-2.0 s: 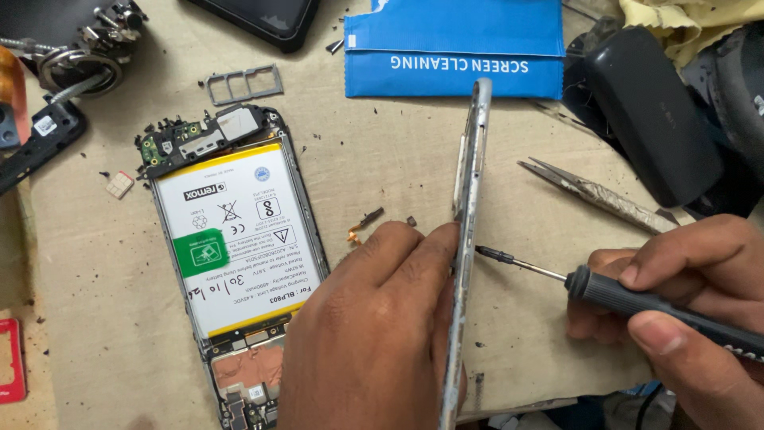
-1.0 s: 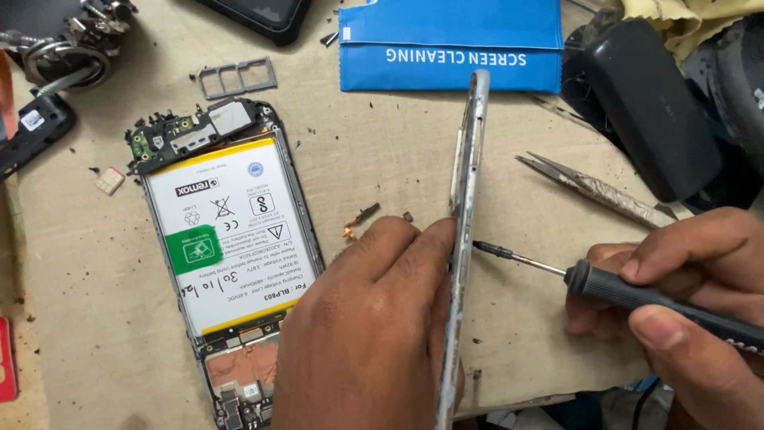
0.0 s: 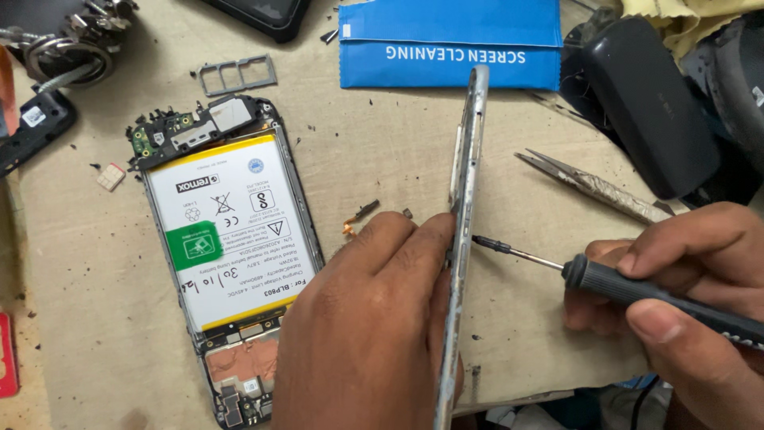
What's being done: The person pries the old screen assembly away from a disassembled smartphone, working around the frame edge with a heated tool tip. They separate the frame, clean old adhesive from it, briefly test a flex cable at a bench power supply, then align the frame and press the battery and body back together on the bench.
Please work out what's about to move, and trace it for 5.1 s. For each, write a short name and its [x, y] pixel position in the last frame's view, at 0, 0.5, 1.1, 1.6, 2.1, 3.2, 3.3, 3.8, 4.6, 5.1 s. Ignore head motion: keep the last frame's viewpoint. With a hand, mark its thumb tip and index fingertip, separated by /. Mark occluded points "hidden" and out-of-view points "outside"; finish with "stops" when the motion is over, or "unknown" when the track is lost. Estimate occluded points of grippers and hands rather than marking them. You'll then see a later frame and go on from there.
gray phone frame: [461, 245] [460, 245] [457, 246] [445, 249] [426, 249] [421, 255] [422, 254] [487, 254] [514, 285] [617, 304]
black soldering iron: [599, 278] [599, 282] [599, 281] [594, 287] [611, 282] [552, 21] [516, 12] outside outside hidden
left hand: [442, 278]/[449, 223] [445, 276]/[448, 224] [441, 276]/[447, 225] [436, 280]/[439, 225] [436, 282]/[436, 231] [436, 270]/[407, 238] [439, 268]/[410, 235] [431, 246]/[427, 215] [519, 347]/[456, 228] unknown
right hand: [642, 288]/[639, 248] [642, 289]/[638, 250] [641, 290]/[641, 255] [634, 308]/[634, 266] [662, 298]/[654, 255] [527, 118]/[550, 28] [497, 105]/[505, 33] [579, 57]/outside [655, 122]/outside unknown

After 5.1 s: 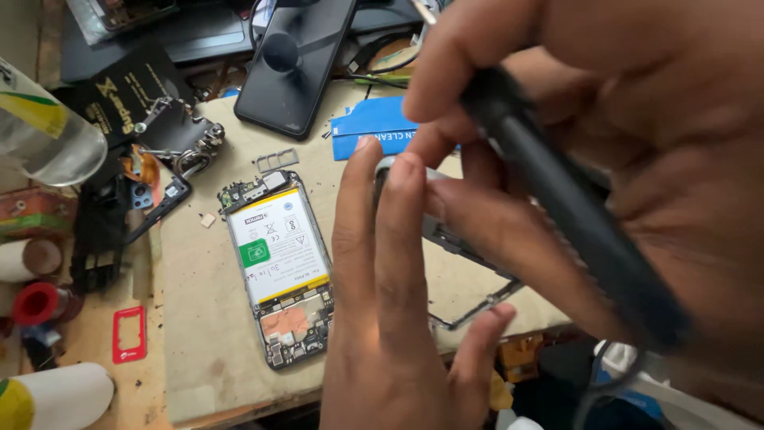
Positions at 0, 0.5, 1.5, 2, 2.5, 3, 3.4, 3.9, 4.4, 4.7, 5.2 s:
gray phone frame: [448, 245] [420, 290] [438, 269] [432, 274] [430, 279] stops
black soldering iron: [507, 125] [524, 178] [538, 225] [516, 279] [511, 277] [513, 273] [512, 271] [511, 270] [505, 268] stops
left hand: [503, 321]/[381, 169] [467, 333]/[326, 180] [421, 402]/[414, 333] [457, 408]/[445, 342] [461, 411]/[447, 352] [468, 415]/[451, 349] [466, 412]/[452, 352] [470, 409]/[451, 349] [461, 415]/[448, 341] [462, 410]/[448, 339] [469, 424]/[462, 313]
right hand: [418, 181]/[415, 96] [627, 177]/[630, 119] [511, 247]/[515, 231] [496, 303]/[491, 292] [489, 306]/[481, 287] [474, 311]/[484, 283] [474, 315]/[483, 282] [473, 317]/[486, 282] [469, 309]/[482, 283] [470, 312]/[477, 287] [474, 303]/[481, 280]

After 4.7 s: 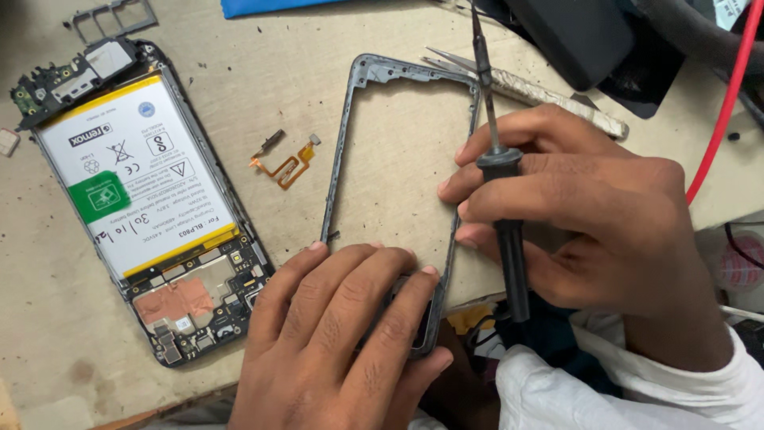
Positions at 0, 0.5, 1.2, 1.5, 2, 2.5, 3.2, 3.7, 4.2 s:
black soldering iron: [501, 183] [502, 177] [736, 142] [734, 219] [644, 259] [625, 259] stops
left hand: [443, 354]/[425, 276] [450, 369]/[444, 244] [468, 374]/[448, 242] [483, 375]/[452, 243] [484, 375]/[453, 245] [483, 378]/[454, 245] [480, 377]/[455, 242] [478, 379]/[456, 243] [473, 378]/[454, 245]
right hand: [454, 241]/[466, 208] [459, 229]/[470, 199] [731, 221]/[691, 205] [763, 253]/[714, 236] [721, 271]/[631, 248] [705, 273]/[618, 246] stops

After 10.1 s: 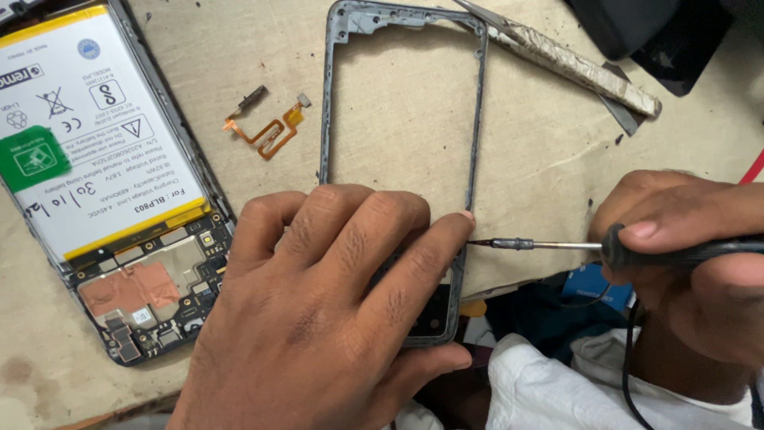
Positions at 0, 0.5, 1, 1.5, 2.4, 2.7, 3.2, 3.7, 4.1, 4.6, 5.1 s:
gray phone frame: [395, 170] [393, 171] [395, 193] [420, 210] [454, 266] [454, 268] [458, 267] [462, 266] [463, 268] [463, 270] [527, 119]
black soldering iron: [633, 247] [666, 244] [656, 143] [521, 170] [544, 221] [550, 225] [563, 224] [568, 229] [570, 233] [577, 226] outside
left hand: [474, 373]/[453, 224] [482, 363]/[448, 223] [478, 394]/[430, 261] [448, 404]/[403, 283] [462, 311]/[415, 317] [473, 313]/[427, 317] [479, 321]/[429, 331] [478, 323]/[426, 334] [478, 326]/[427, 337] [475, 327]/[419, 345] [382, 218]/[364, 206]
right hand: [720, 262]/[627, 230] [737, 258]/[647, 219] [563, 245]/[619, 177] [462, 236]/[489, 205] [488, 308]/[512, 278] [493, 311]/[524, 279] [501, 309]/[519, 305] [505, 304]/[527, 302] [502, 307]/[528, 309] [503, 303]/[546, 292] [627, 119]/outside

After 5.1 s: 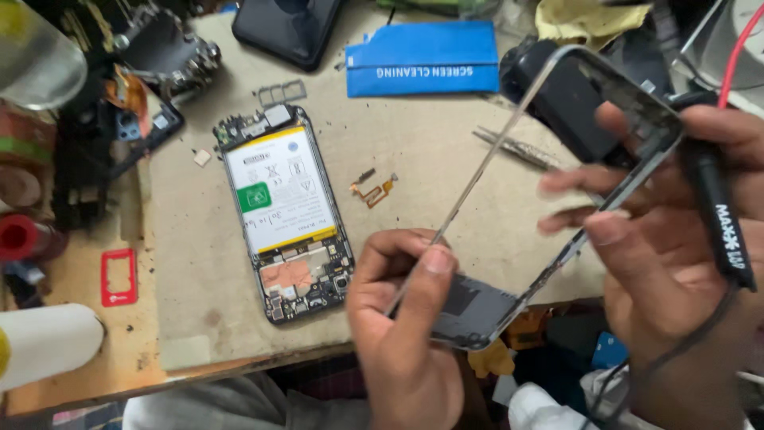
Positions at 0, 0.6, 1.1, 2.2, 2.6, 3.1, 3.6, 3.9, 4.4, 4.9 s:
gray phone frame: [537, 203] [427, 233] [503, 247] [516, 223] [510, 241] [496, 215] [474, 230] [457, 228] [460, 268] [493, 303]
black soldering iron: [700, 141] [444, 163] outside [603, 307] [602, 307] [745, 236] [621, 121] [621, 133] [631, 148] [752, 274]
left hand: [437, 261]/[424, 254] [402, 242]/[372, 193] [445, 293]/[423, 233] [453, 292]/[458, 258] [478, 301]/[488, 276] [470, 283]/[477, 226] [486, 311]/[495, 282] [473, 279]/[466, 237] [468, 278]/[468, 246] [464, 277]/[471, 243]
right hand: [610, 208]/[700, 122] [465, 184]/[414, 174] outside [608, 321]/[624, 289] [609, 317]/[624, 286] [690, 264]/[724, 236] [549, 157]/[605, 133] [551, 166]/[608, 147] [584, 194]/[627, 179] [748, 350]/[725, 314]

